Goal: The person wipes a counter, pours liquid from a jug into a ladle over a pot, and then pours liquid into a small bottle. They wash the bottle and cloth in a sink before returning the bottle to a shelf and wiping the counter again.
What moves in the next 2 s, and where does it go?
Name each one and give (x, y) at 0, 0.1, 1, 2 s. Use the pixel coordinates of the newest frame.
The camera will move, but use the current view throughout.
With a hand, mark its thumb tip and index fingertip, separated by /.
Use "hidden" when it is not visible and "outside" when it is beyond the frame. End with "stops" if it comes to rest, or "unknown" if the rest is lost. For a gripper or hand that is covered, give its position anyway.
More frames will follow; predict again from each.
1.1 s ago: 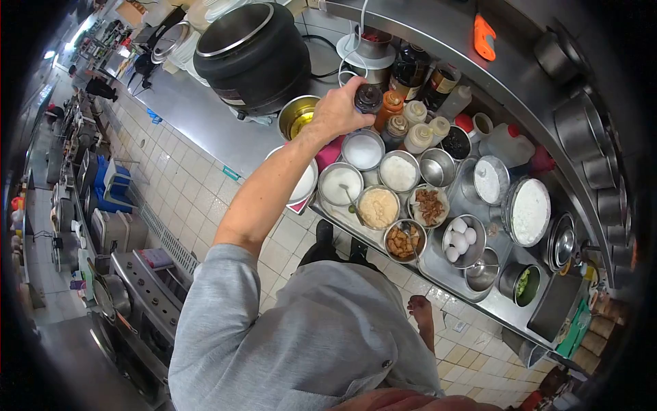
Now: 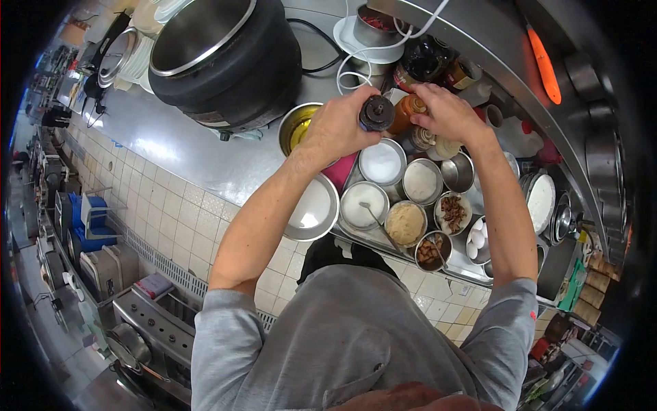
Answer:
dark sauce squeeze bottle: (377, 113) (375, 115) (402, 108) (396, 121)
orange sauce squeeze bottle: (407, 111) (406, 112) (414, 92) (412, 101)
left hand: (378, 133)/(375, 97) (377, 136)/(375, 100) (401, 126)/(401, 95) (357, 158)/(331, 111)

